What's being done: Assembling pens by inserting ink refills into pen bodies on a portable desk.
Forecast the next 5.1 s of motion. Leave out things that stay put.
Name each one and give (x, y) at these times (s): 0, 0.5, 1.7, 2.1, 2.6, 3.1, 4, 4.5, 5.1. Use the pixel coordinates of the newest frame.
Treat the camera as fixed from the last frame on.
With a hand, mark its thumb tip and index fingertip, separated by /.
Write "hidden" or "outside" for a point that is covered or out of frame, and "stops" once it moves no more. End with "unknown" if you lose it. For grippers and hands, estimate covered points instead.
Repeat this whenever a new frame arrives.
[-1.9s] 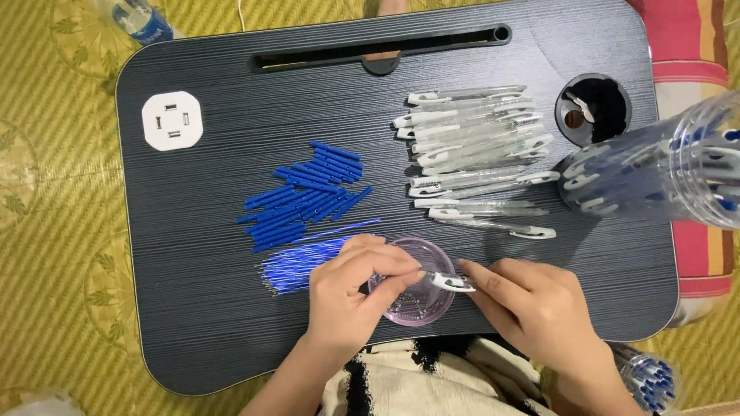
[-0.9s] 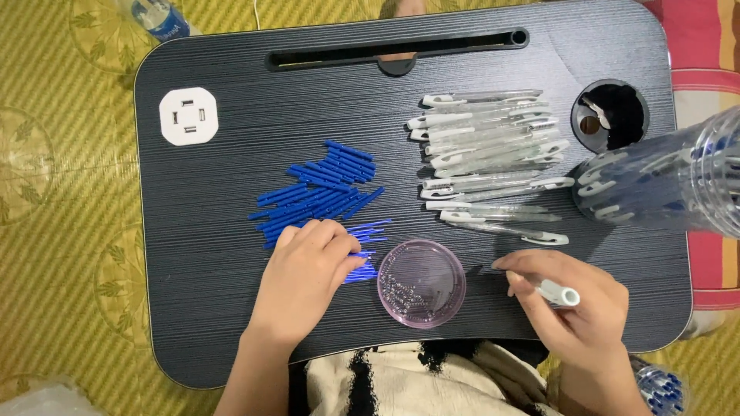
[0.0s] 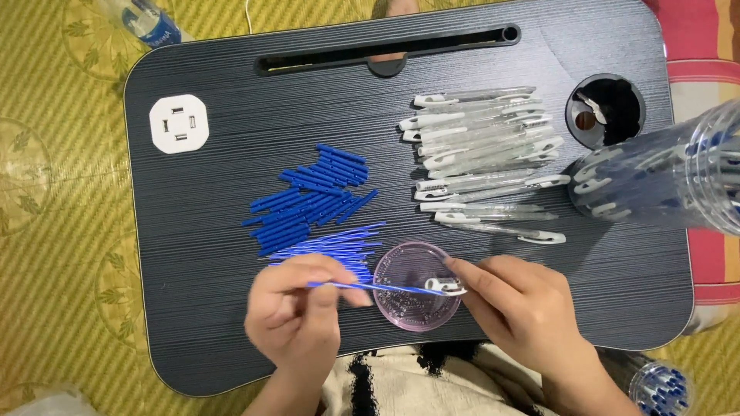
clear pen body with white clip: (458, 285) (458, 284) (507, 278) (499, 279) (453, 304) (457, 320) (629, 288) hidden hidden
blue striped ink refill: (376, 288) (396, 290) hidden hidden hidden hidden hidden hidden hidden
blue plastic pen plunger: hidden hidden (288, 236) (291, 236) (379, 284) (409, 299) hidden hidden hidden
left hand: (341, 286)/(328, 279) (359, 293)/(347, 284) (300, 243)/(291, 232) (302, 240)/(294, 232) (372, 289)/(349, 261) (398, 297)/(387, 291) (405, 305)/(405, 291) (397, 297)/(393, 288) (401, 291)/(411, 285)
right hand: (469, 289)/(452, 262) (468, 288)/(452, 260) (487, 272)/(488, 258) (483, 276)/(483, 261) (450, 310)/(437, 282) (454, 333)/(426, 321) (612, 319)/(582, 305) outside/(727, 236) (519, 263)/(518, 225)

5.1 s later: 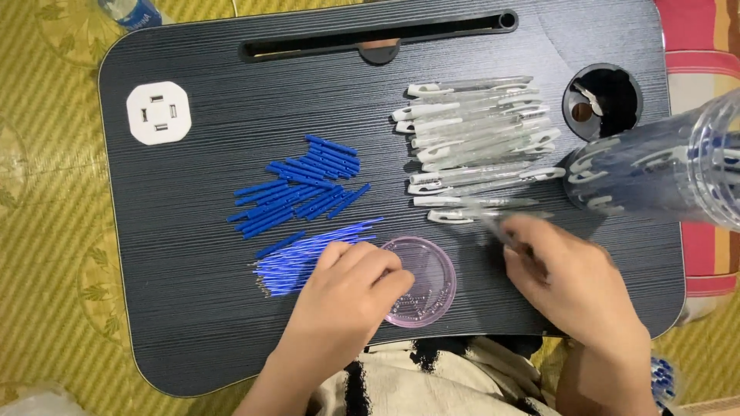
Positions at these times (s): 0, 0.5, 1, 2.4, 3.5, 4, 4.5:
clear pen body with white clip: (504, 235) (647, 275) (596, 272) (506, 284) (478, 272) (451, 290) (450, 291)
blue striped ink refill: hidden hidden hidden hidden (304, 249) (383, 285) (376, 288)
left hand: (396, 291)/(406, 285) (407, 305)/(425, 295) (426, 304)/(421, 292) (358, 256)/(351, 236) (326, 259)/(311, 240) (388, 289)/(383, 281) (401, 294)/(398, 284)
right hand: (514, 260)/(513, 222) (648, 299)/(633, 279) (552, 271)/(540, 264) (483, 295)/(485, 281) (468, 289)/(464, 262) (441, 305)/(431, 272) (442, 304)/(430, 275)

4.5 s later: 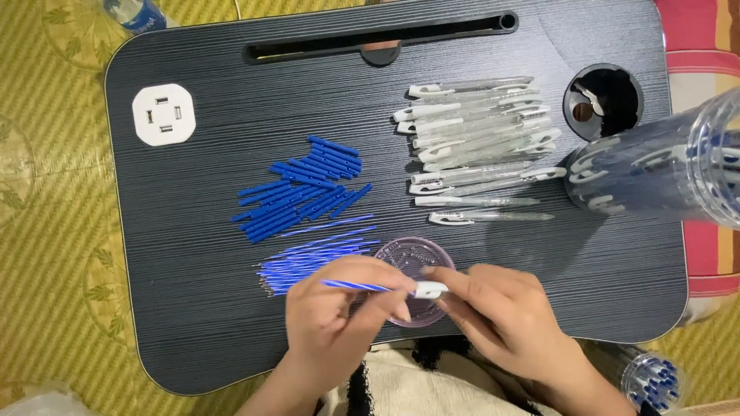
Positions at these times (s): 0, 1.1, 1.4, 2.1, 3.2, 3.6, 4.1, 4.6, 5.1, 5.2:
clear pen body with white clip: (449, 291) (505, 275) (503, 276) (481, 268) (439, 280) (441, 279) (461, 297) (463, 305) (463, 321) (462, 319)
blue plastic pen plunger: hidden (282, 231) (289, 230) (378, 253) (392, 284) (386, 282) (406, 298) (413, 291) (416, 307) (415, 304)
left hand: (401, 294)/(398, 284) (291, 241)/(283, 227) (295, 239)/(287, 231) (365, 266)/(371, 249) (408, 280)/(420, 248) (386, 278)/(392, 237) (389, 301)/(387, 295) (398, 289)/(398, 285) (403, 301)/(398, 293) (402, 297)/(395, 290)
right hand: (442, 304)/(431, 275) (489, 285)/(485, 260) (488, 287)/(486, 257) (471, 279)/(468, 256) (434, 284)/(425, 263) (439, 279)/(431, 263) (456, 309)/(436, 287) (454, 308)/(449, 283) (455, 321)/(427, 315) (451, 322)/(427, 311)

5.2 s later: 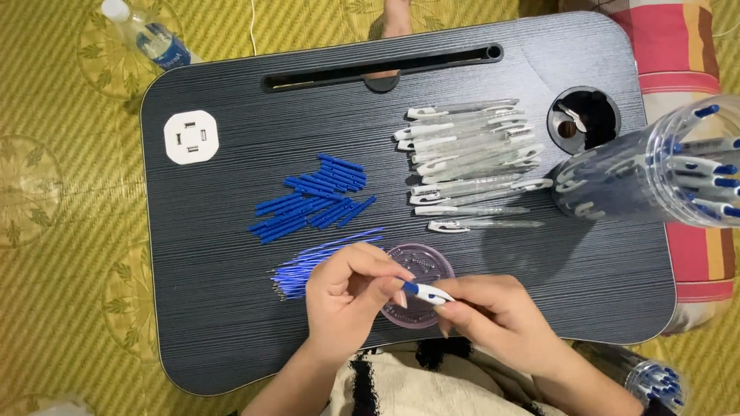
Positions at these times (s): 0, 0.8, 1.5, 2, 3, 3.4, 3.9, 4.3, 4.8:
clear pen body with white clip: (453, 303) (448, 301) (594, 312) hidden hidden hidden hidden hidden hidden
clear pen body with white clip: (487, 224) (487, 224) (487, 224) (487, 224) (485, 228) (481, 248) (474, 260) (476, 259) (471, 269)
left hand: (399, 282)/(393, 276) (415, 292)/(415, 287) (397, 296)/(403, 270) (395, 283)/(400, 269) (412, 268)/(410, 265) (414, 279)/(413, 275) (409, 284)/(408, 280) (407, 285)/(409, 283) (411, 290)/(412, 290)
right hand: (444, 309)/(423, 300) (436, 312)/(418, 287) (606, 319)/(614, 280) (686, 184)/(714, 148) (494, 234)/(494, 217) (485, 255)/(472, 239) (477, 267)/(465, 252) (478, 267)/(466, 252) (472, 282)/(454, 262)

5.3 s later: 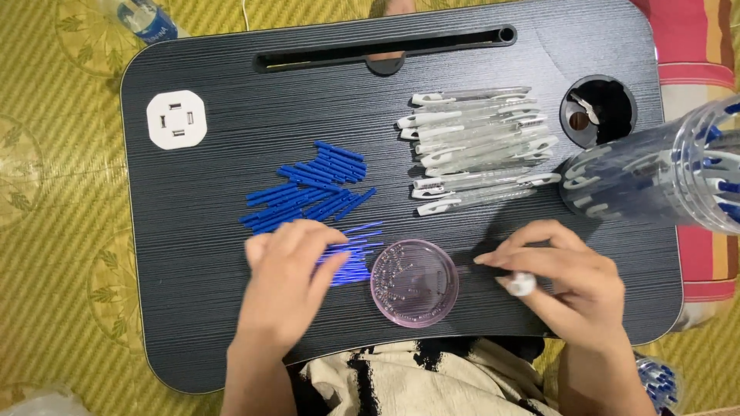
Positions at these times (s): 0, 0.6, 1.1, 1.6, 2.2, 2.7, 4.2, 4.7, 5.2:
clear pen body with white clip: (506, 280) (511, 272) (482, 270) (451, 286) (463, 269) (462, 270) (450, 289) (431, 310) (434, 315)
blue striped ink refill: hidden hidden (326, 245) (344, 257) hidden hidden hidden hidden hidden
blue plastic pen plunger: hidden hidden hidden hidden hidden (294, 232) (376, 299) (376, 287) (398, 289)
left hand: (350, 259)/(346, 246) (347, 249)/(343, 246) (332, 256)/(292, 224) (352, 266)/(280, 221) (279, 234)/(268, 210) (304, 239)/(298, 228) (374, 285)/(366, 272) (363, 279)/(349, 262) (397, 288)/(376, 284)
right hand: (502, 282)/(498, 266) (500, 281)/(499, 267) (470, 283)/(463, 264) (437, 297)/(429, 276) (457, 283)/(453, 271) (454, 286)/(449, 270) (442, 302)/(434, 287) (419, 326)/(415, 308) (422, 329)/(416, 312)

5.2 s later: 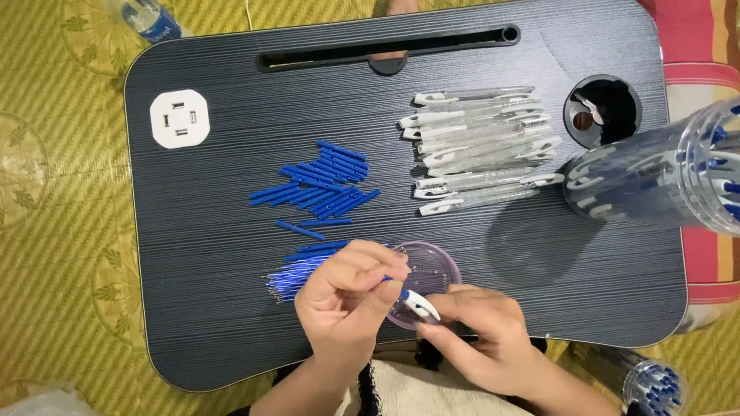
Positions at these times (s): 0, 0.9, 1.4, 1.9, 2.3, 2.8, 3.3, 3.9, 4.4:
clear pen body with white clip: (435, 317) (434, 328) (491, 333) hidden hidden hidden hidden hidden hidden
clear pen body with white clip: (478, 201) (478, 201) (478, 201) (478, 201) (478, 201) (476, 216) (487, 269) (495, 271) (487, 271)
pile of clear pen bodies: (479, 143) (479, 143) (479, 143) (479, 143) (479, 143) (479, 159) (480, 190) stops
left hand: (398, 289)/(377, 284) (404, 311)/(408, 305) (434, 342)/(430, 293) (431, 328)/(433, 298) (428, 316)/(428, 296) (414, 301)/(417, 287) (417, 288)/(421, 276) (425, 283)/(425, 277) (424, 290)/(427, 283)
right hand: (423, 330)/(417, 313) (430, 343)/(415, 332) (488, 349)/(476, 311) unknown

